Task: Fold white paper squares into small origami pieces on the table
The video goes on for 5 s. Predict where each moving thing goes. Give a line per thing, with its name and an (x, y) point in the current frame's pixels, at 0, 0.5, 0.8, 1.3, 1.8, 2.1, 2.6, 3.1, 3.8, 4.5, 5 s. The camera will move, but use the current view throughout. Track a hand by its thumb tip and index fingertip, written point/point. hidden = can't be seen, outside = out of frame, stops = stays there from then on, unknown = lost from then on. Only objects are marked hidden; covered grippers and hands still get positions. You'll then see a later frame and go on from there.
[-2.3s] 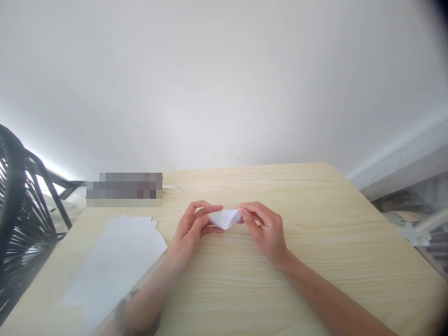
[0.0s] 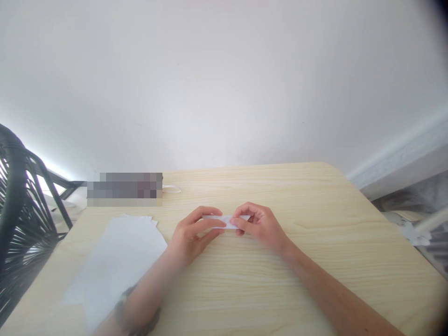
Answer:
left hand: (220, 231)/(227, 227) (219, 228)/(227, 224) (220, 229)/(226, 227) (218, 229)/(223, 228) (215, 224)/(218, 222) (221, 228)/(221, 225) (224, 227)/(225, 233) (220, 219)/(227, 230) (223, 229)/(228, 229) (222, 228)/(228, 231) (219, 226)/(224, 230)
right hand: (234, 220)/(234, 221) (233, 229)/(225, 225) (232, 231)/(224, 231) (234, 228)/(228, 228) (234, 223)/(231, 224) (236, 224)/(231, 229) (236, 223)/(233, 232) (236, 223)/(229, 225) (232, 228)/(229, 223) (231, 230)/(227, 232) (233, 223)/(232, 221)

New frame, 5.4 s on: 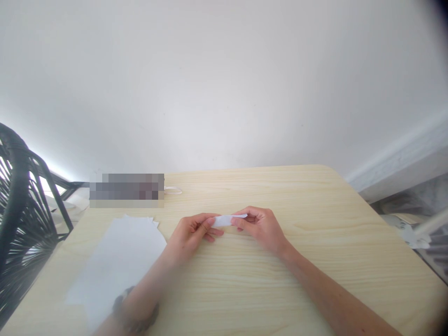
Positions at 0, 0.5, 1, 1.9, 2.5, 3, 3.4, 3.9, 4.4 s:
small white origami boat: (224, 220) (226, 218) (227, 230) (225, 226) (224, 219) (226, 218) (224, 221) stops
left hand: (216, 220)/(222, 218) (217, 219)/(221, 218) (221, 234)/(228, 233) (219, 230)/(223, 227) (217, 226)/(220, 223) (214, 223)/(220, 217) (214, 225)/(220, 227) (216, 230)/(225, 226) (219, 231)/(225, 223)
right hand: (234, 221)/(232, 219) (240, 213)/(233, 217) (232, 234)/(230, 232) (234, 229)/(229, 228) (234, 221)/(230, 219) (239, 218)/(232, 215) (240, 222)/(231, 222) (238, 222)/(233, 222) (237, 225)/(228, 221)

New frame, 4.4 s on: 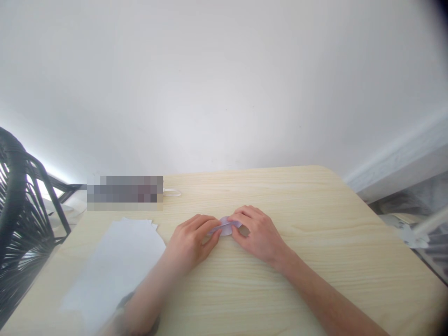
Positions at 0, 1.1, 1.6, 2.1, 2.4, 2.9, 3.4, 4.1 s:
small white origami boat: (225, 226) (225, 228) (224, 226) (224, 220) (224, 223) (223, 222) (233, 205) (292, 182)
left hand: (218, 233)/(224, 225) (221, 233)/(224, 227) (219, 230)/(220, 224) (208, 225)/(212, 223) (210, 226)/(212, 222) (208, 225)/(209, 224) (210, 225)/(211, 208) (208, 235)/(215, 224)
right hand: (236, 227)/(227, 223) (229, 233)/(223, 226) (235, 230)/(230, 222) (237, 224)/(236, 219) (236, 223)/(235, 223) (238, 217)/(233, 217) (252, 202)/(246, 199) (306, 183)/(309, 175)

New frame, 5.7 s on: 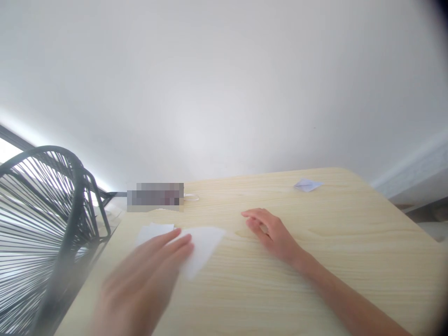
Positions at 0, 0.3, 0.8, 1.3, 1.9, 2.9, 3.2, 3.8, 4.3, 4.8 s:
white paper sheet: hidden (242, 224) (246, 228) (243, 235) (243, 227) (241, 231) (241, 230) (240, 232) (245, 245) (239, 239)
right hand: (252, 222)/(242, 217) (260, 210)/(248, 208) (255, 218)/(251, 214) (259, 219)/(246, 215) (260, 216)/(249, 206) (251, 221)/(246, 218) (251, 221)/(246, 218) (251, 222)/(247, 221) (248, 229)/(246, 232) (265, 226)/(264, 230)

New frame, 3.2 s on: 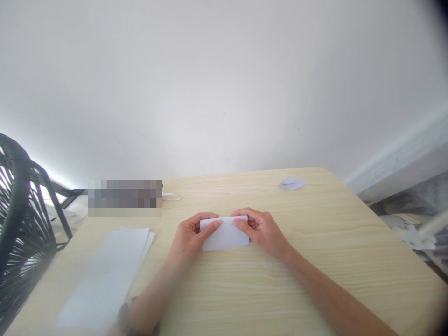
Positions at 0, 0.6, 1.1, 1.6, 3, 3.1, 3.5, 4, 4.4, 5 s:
white paper sheet: (225, 233) (225, 235) (230, 249) (223, 243) (242, 248) (241, 248) (231, 253) (224, 246) (227, 239) (223, 236)
left hand: (219, 223)/(218, 220) (218, 222)/(219, 222) (227, 231)/(228, 233) (217, 223)/(218, 226) (216, 236)/(225, 238) (215, 235)/(225, 236) (226, 234)/(229, 240) (219, 229)/(221, 235) (219, 231)/(222, 223) (215, 231)/(221, 217)
right hand: (237, 223)/(232, 219) (237, 224)/(232, 222) (233, 232)/(231, 235) (251, 228)/(250, 232) (248, 230)/(244, 236) (246, 230)/(243, 235) (240, 234)/(236, 238) (247, 229)/(246, 234) (237, 226)/(238, 217) (237, 229)/(225, 225)

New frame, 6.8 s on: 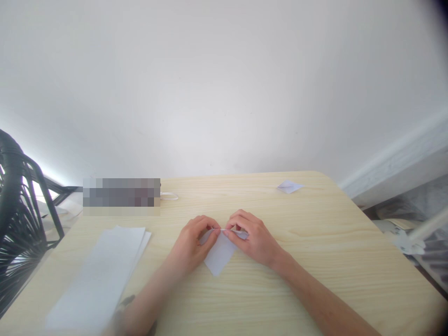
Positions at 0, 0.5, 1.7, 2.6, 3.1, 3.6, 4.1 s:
white paper sheet: (220, 249) (220, 256) (220, 257) (220, 257) (222, 246) (227, 243) (222, 222)
left hand: (218, 231)/(220, 233) (219, 233)/(221, 241) (220, 235)/(221, 243) (218, 234)/(218, 244) (212, 228)/(221, 229) (214, 235)/(223, 234) (211, 231)/(218, 226)
right hand: (229, 233)/(229, 234) (238, 238)/(236, 243) (235, 238)/(234, 243) (248, 242)/(246, 249) (240, 230)/(241, 238) (238, 230)/(233, 218) (231, 242)/(223, 239)

